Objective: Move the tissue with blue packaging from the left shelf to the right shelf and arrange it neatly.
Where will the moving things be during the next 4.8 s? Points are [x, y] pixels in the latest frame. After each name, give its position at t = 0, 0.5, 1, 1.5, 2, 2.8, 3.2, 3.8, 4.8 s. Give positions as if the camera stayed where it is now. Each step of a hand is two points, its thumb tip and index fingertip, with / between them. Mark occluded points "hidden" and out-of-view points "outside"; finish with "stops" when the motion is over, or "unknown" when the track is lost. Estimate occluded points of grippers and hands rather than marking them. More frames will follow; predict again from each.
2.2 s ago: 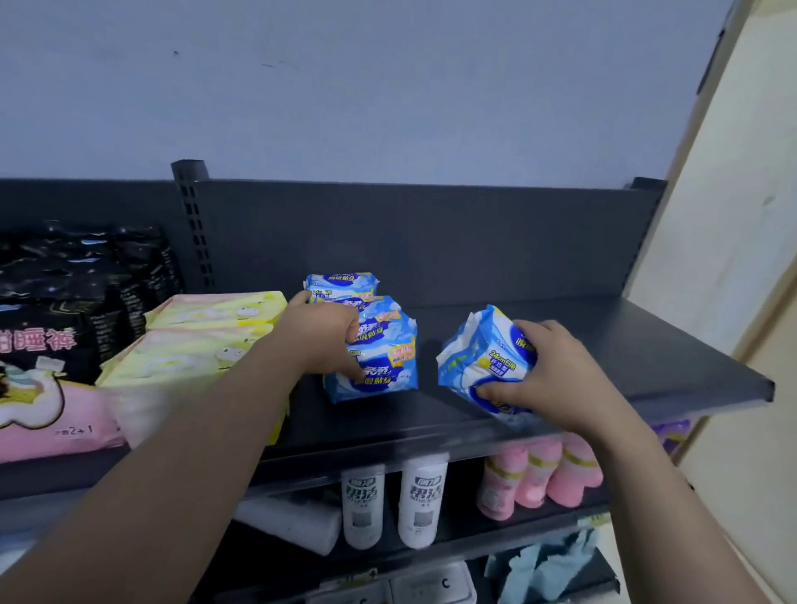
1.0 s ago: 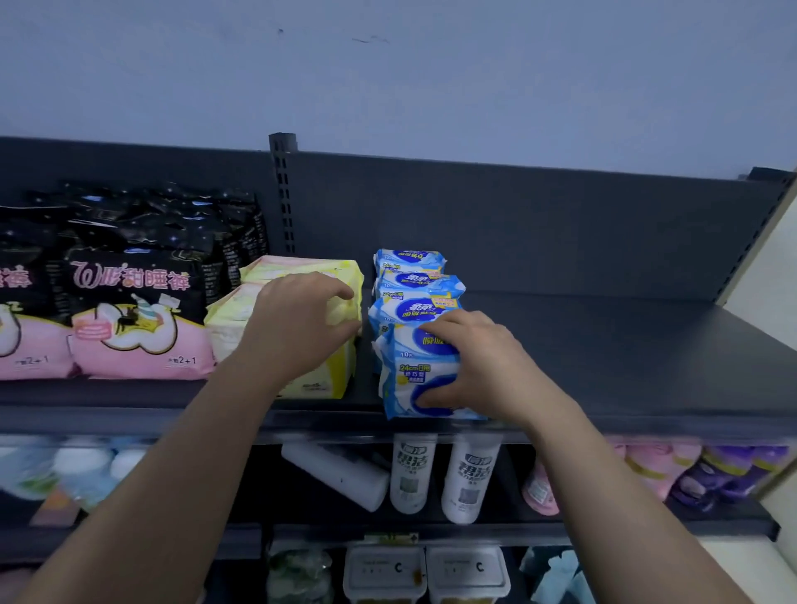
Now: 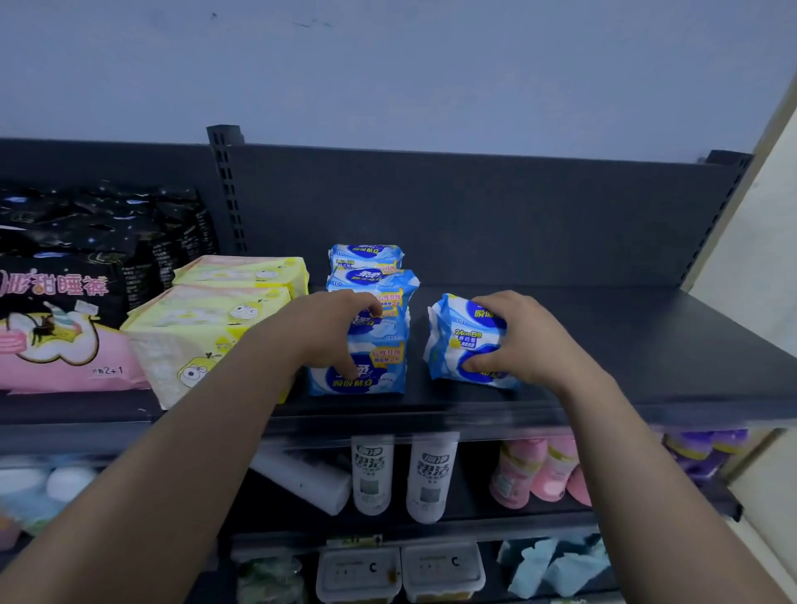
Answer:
left hand: [356, 375]/[378, 308] [378, 284]/[374, 261] [366, 297]/[378, 280] [348, 293]/[352, 293] [346, 296]/[339, 271] unknown
right hand: [464, 368]/[467, 327] [452, 372]/[455, 297] [457, 322]/[463, 293] [455, 318]/[463, 288] [407, 303]/[408, 271] unknown

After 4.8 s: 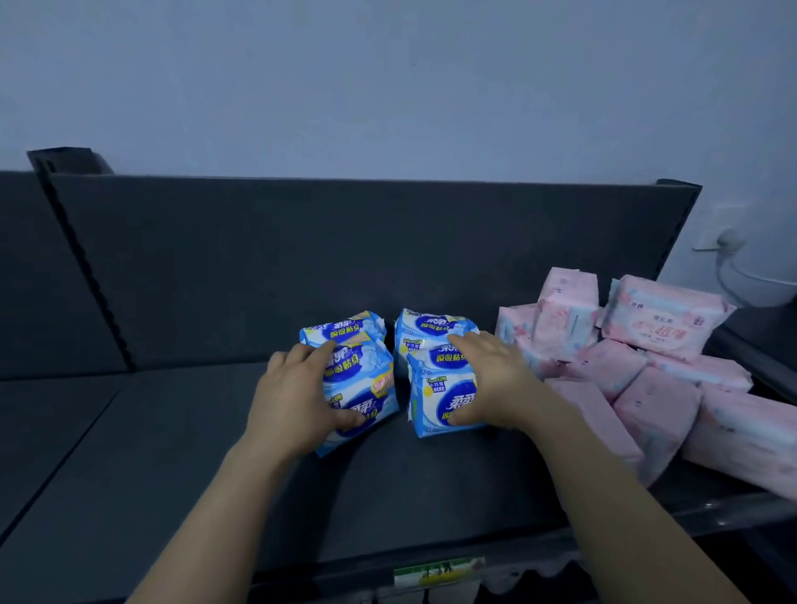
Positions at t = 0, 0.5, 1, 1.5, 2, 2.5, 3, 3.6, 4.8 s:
blue tissue pack: [356, 391] [334, 373] [419, 379] hidden hidden hidden hidden hidden hidden
blue tissue pack: [445, 391] [429, 397] [570, 450] hidden hidden hidden hidden hidden hidden
left hand: [368, 415]/[334, 335] [340, 401]/[312, 323] [425, 433]/[397, 323] unknown
right hand: [445, 414]/[448, 330] [422, 430]/[434, 354] [548, 515]/[602, 401] unknown

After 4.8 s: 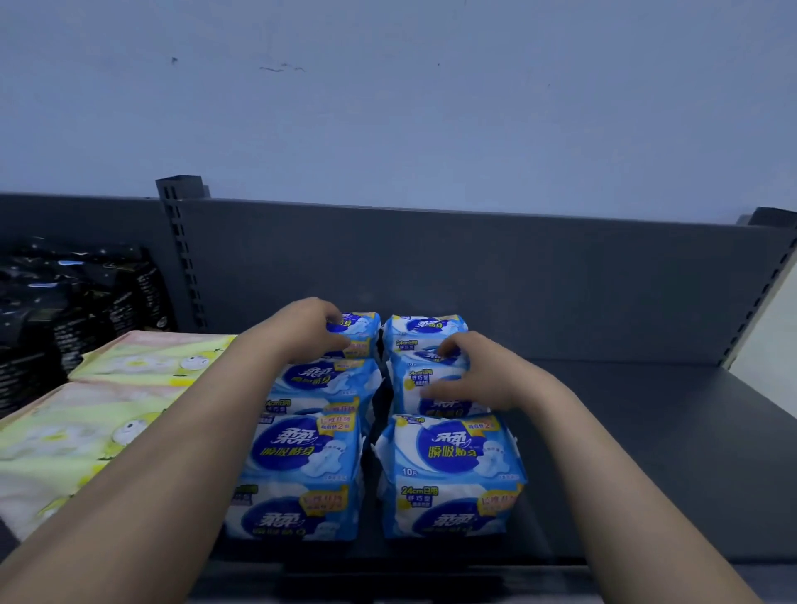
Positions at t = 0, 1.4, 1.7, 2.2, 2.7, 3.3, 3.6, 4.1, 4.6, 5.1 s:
blue tissue pack: [423, 333] [416, 337] [416, 340] [412, 346] stops
left hand: [349, 337]/[340, 316] [341, 348]/[342, 319] [335, 353]/[336, 339] [336, 337]/[330, 310] [302, 362]/[286, 323] unknown
right hand: [422, 394]/[435, 354] [433, 351]/[430, 333] [437, 354]/[434, 346] [437, 339]/[435, 324] [378, 362]/[368, 321] unknown

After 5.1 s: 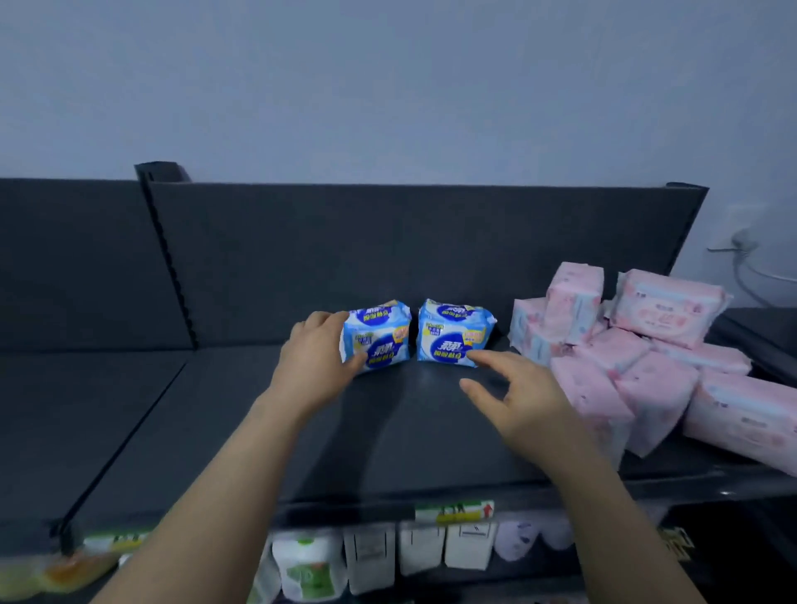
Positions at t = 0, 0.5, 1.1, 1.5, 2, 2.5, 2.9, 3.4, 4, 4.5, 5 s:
blue tissue pack: [377, 335] [383, 340] [353, 330] [362, 328] [460, 353] hidden hidden hidden hidden hidden hidden
blue tissue pack: [453, 333] [453, 333] [439, 333] [439, 340] [597, 412] hidden hidden hidden hidden hidden hidden
left hand: [362, 348]/[346, 311] [387, 349]/[363, 311] [357, 337]/[330, 294] [361, 346]/[341, 293] [461, 397]/[447, 309] unknown
right hand: [464, 386]/[466, 355] [450, 348]/[455, 325] [437, 351]/[441, 308] [428, 365]/[446, 308] [573, 467]/[625, 369] unknown

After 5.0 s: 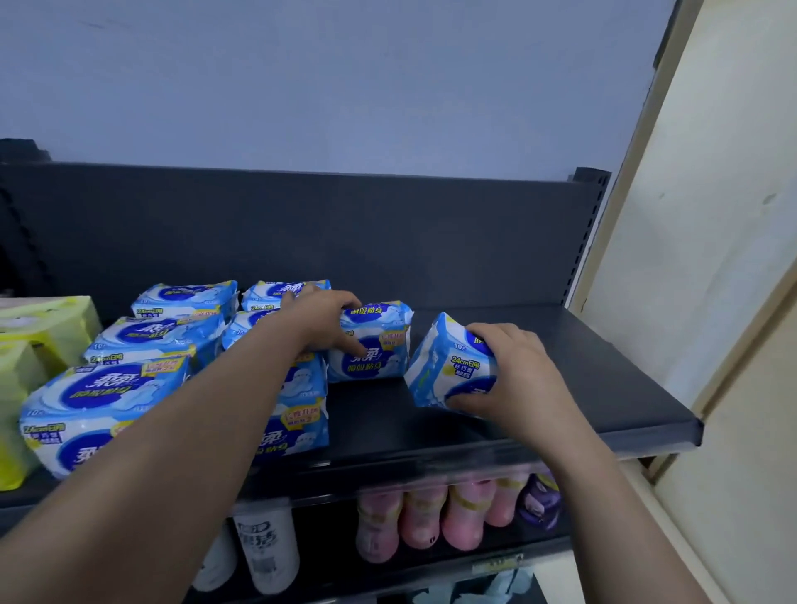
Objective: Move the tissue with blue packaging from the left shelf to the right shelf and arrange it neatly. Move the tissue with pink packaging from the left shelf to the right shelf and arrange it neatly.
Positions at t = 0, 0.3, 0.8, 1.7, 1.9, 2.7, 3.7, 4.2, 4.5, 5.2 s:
blue tissue pack: [372, 340] [369, 339] [384, 321] stops
blue tissue pack: [451, 365] [409, 375] [366, 390] [395, 386] stops
left hand: [373, 354]/[361, 307] [361, 334]/[347, 296] [312, 329]/[302, 311] [221, 381]/[203, 358] [31, 478]/[26, 447] unknown
right hand: [448, 398]/[460, 327] [408, 405]/[415, 331] [359, 429]/[353, 345] [279, 380]/[287, 342] [144, 462]/[159, 415] unknown

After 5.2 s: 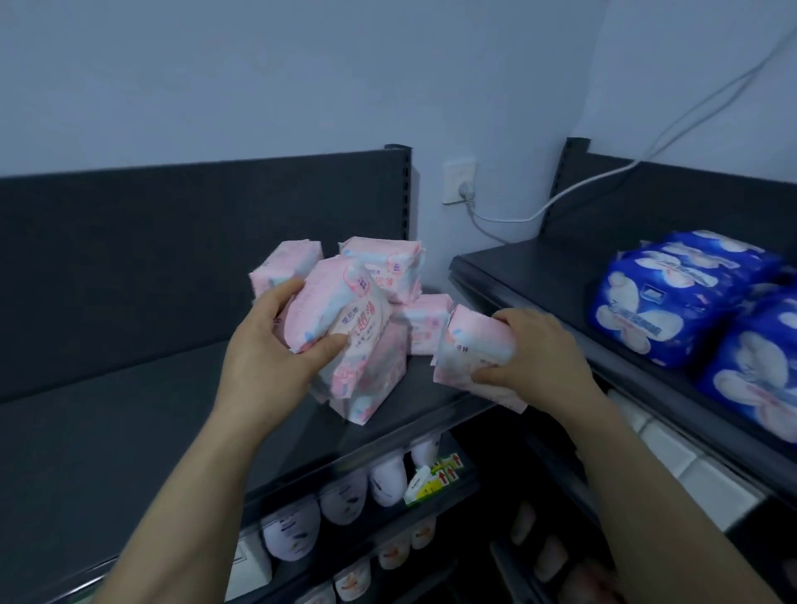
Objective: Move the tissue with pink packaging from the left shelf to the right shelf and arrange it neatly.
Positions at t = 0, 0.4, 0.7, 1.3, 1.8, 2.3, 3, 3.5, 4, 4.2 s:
pink tissue pack: [337, 321] [546, 383] outside hidden hidden hidden hidden hidden hidden hidden
pink tissue pack: [479, 357] [689, 440] outside hidden hidden hidden hidden hidden hidden hidden
left hand: [343, 339]/[309, 283] [544, 402]/[519, 329] outside unknown
right hand: [470, 375]/[488, 325] [690, 475]/[725, 408] outside unknown

